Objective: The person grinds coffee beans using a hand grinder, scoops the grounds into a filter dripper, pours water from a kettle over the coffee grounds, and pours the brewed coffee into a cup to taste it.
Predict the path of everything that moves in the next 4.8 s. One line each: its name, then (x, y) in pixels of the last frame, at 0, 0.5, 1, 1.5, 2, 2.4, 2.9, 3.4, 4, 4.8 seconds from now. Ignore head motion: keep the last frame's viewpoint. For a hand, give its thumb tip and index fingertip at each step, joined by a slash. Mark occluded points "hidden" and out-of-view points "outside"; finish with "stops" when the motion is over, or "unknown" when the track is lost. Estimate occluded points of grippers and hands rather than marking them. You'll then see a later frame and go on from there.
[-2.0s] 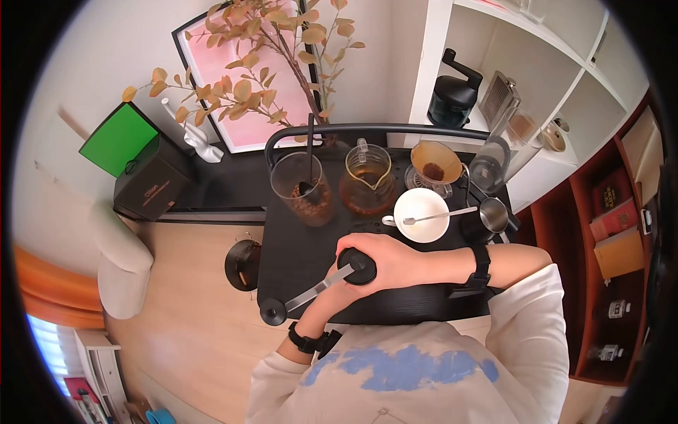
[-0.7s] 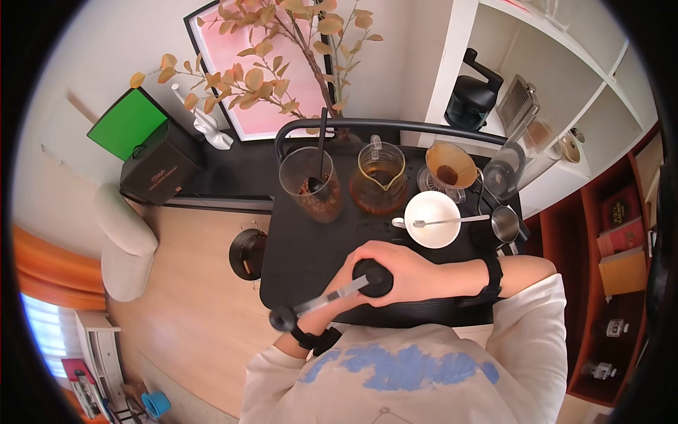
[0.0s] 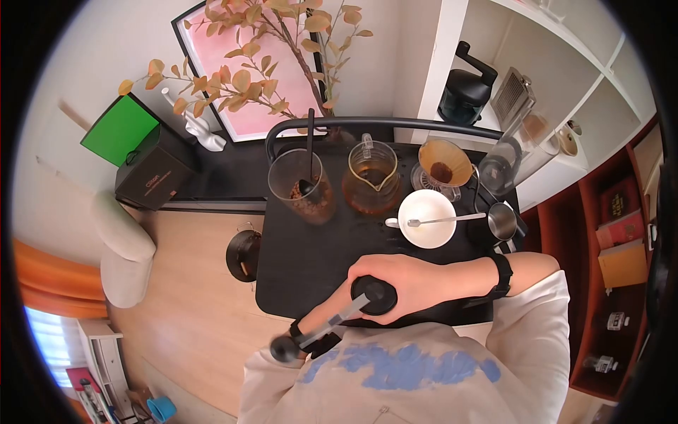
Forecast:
black hand grinder with silver crank: (373, 296) (387, 257) (380, 285) (386, 275) (387, 277) (390, 279) (390, 289) (387, 301) (387, 298) (376, 305)
left hand: (385, 312)/(388, 273) (377, 289)/(360, 255) (384, 292)/(374, 259) (382, 297)/(373, 260) (384, 296)/(375, 260) (386, 302)/(376, 261) (390, 308)/(387, 269) (389, 308)/(390, 270) (397, 297)/(386, 267) (385, 310)/(384, 280)
right hand: (370, 319)/(353, 285) (373, 276)/(373, 236) (368, 304)/(365, 267) (369, 293)/(372, 257) (373, 297)/(373, 262) (375, 298)/(375, 264) (375, 311)/(375, 275) (380, 323)/(364, 286) (380, 317)/(365, 275) (378, 329)/(361, 293)

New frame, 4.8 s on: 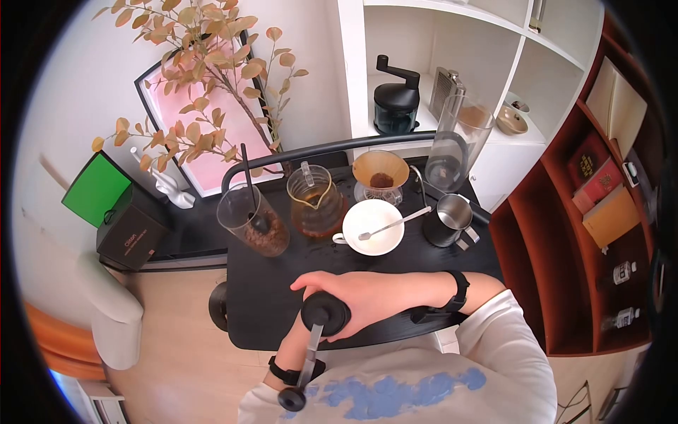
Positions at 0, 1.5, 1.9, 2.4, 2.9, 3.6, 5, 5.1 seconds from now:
black hand grinder with silver crank: (325, 314) (294, 266) (284, 288) (274, 289) stops
long black coffee scoop: (252, 192) (252, 192) (252, 192) (252, 192) (252, 190) (299, 213) (393, 299) (393, 300)
left hand: (353, 328)/(346, 297) (318, 283)/(296, 252) (301, 308)/(296, 275) (288, 312)/(286, 276) (275, 311)/(246, 285) (357, 317)/(335, 285) (335, 310)/(347, 296) (341, 311)/(350, 297)
right hand: (332, 338)/(308, 304) (322, 291)/(316, 242) (341, 260)/(330, 221) (325, 232)/(313, 214) (234, 162)/(243, 171) (343, 211)/(325, 214) (421, 294)/(410, 294) (420, 294)/(409, 294)

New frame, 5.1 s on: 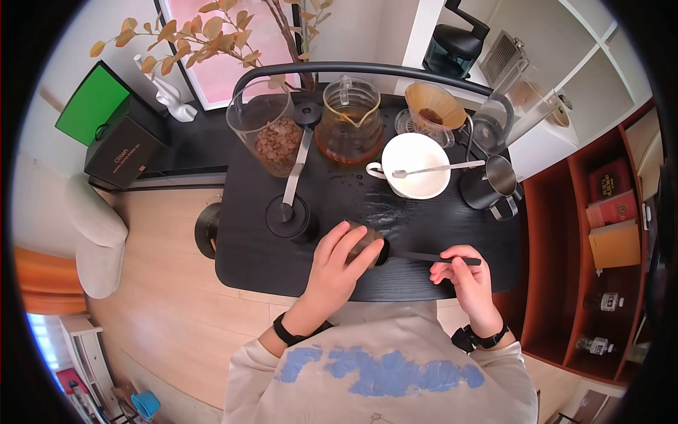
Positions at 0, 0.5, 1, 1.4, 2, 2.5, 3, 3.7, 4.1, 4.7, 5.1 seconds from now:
long black coffee scoop: (418, 255) (418, 253) (457, 216) (500, 122) (491, 128) (424, 211) (324, 86) (272, 120) stops
steel gooseneck kettle: (489, 182) (489, 182) (489, 182) (489, 182) (489, 182) (489, 182) (489, 182) (489, 182) (494, 181) (530, 157) (523, 139)
left hand: (359, 258)/(377, 244) (350, 252)/(363, 230) (371, 261)/(352, 223) (373, 263)/(357, 222) (373, 263)/(358, 222) (374, 261)/(354, 216) (348, 262)/(347, 250) (333, 278)/(340, 287) (341, 283)/(345, 286) (341, 278)/(346, 283) (319, 275)/(320, 285)
right hand: (454, 257)/(442, 254) (456, 254)/(443, 252) (509, 223)/(494, 218) (552, 152)/(536, 139) (528, 153)/(517, 138) (478, 211)/(466, 201) (366, 77)/(351, 69) (542, 197)/(540, 191) (513, 203)/(502, 209) (570, 167)/(561, 186) (563, 136)/(553, 155)

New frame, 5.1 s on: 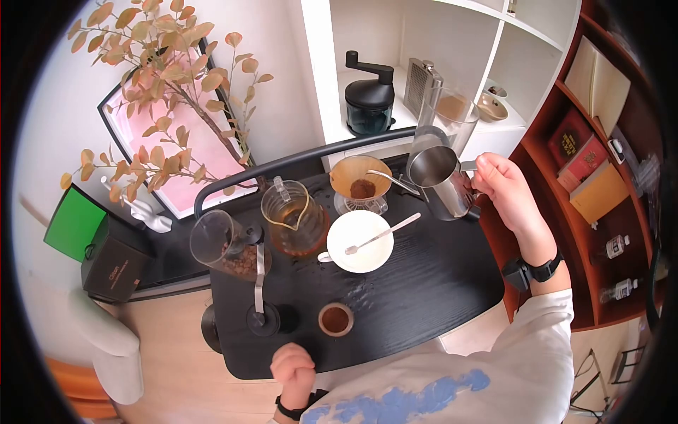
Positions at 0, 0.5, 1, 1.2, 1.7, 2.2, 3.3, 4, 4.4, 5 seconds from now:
steel gooseneck kettle: (442, 181) (443, 176) (450, 180) (452, 180) (467, 194) (474, 230) (451, 221) (450, 220) (452, 217) (459, 196)
left hand: (306, 355)/(309, 363) (235, 334)/(238, 336) (240, 334)/(243, 331) (240, 333)/(245, 330) (242, 333)/(247, 330) stops
right hand: (481, 158)/(478, 179) (479, 147)/(478, 170) (486, 153)/(488, 175) (489, 152)/(490, 174) (505, 182)/(512, 203) (509, 223)/(511, 237) (481, 231)/(482, 220) (470, 245)/(474, 245) (484, 227)/(479, 238) (502, 194)/(504, 212)

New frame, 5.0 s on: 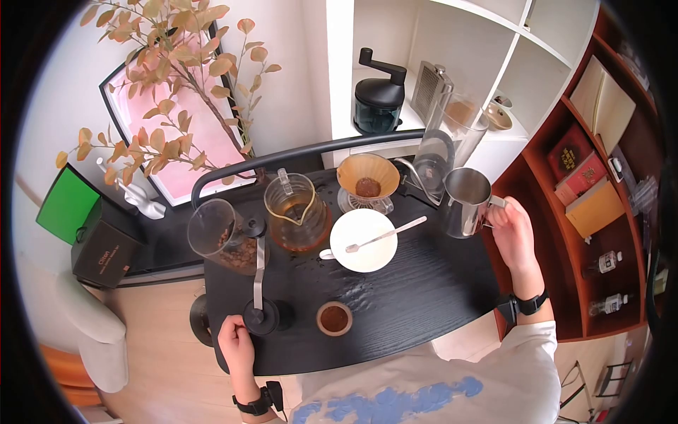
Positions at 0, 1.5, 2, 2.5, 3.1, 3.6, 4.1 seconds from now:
steel gooseneck kettle: (465, 201) (456, 199) (455, 198) (454, 201) (472, 213) (462, 231) (456, 229)
right hand: (508, 203)/(508, 221) (496, 182)/(492, 201) (495, 179)/(491, 199) (493, 188)/(493, 211) (509, 207)/(513, 227) (494, 229)/(496, 247) (481, 234)/(477, 230)

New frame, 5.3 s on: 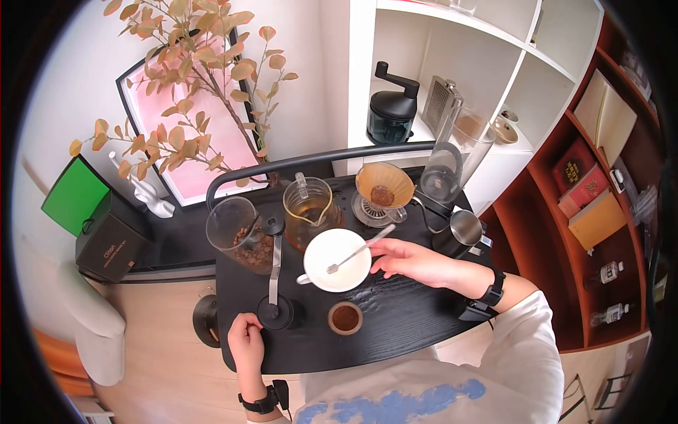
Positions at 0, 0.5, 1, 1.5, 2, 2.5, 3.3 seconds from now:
long metal spoon: (360, 249) (346, 250) stops
glass dripper with brown paper filter: (383, 190) (383, 190) (383, 189) (392, 172) (394, 173) (389, 179) (382, 188)
right hand: (383, 263)/(365, 244) (409, 225)/(408, 213) (402, 206)/(395, 218) (414, 195)/(407, 208) (416, 195)/(412, 209) unknown

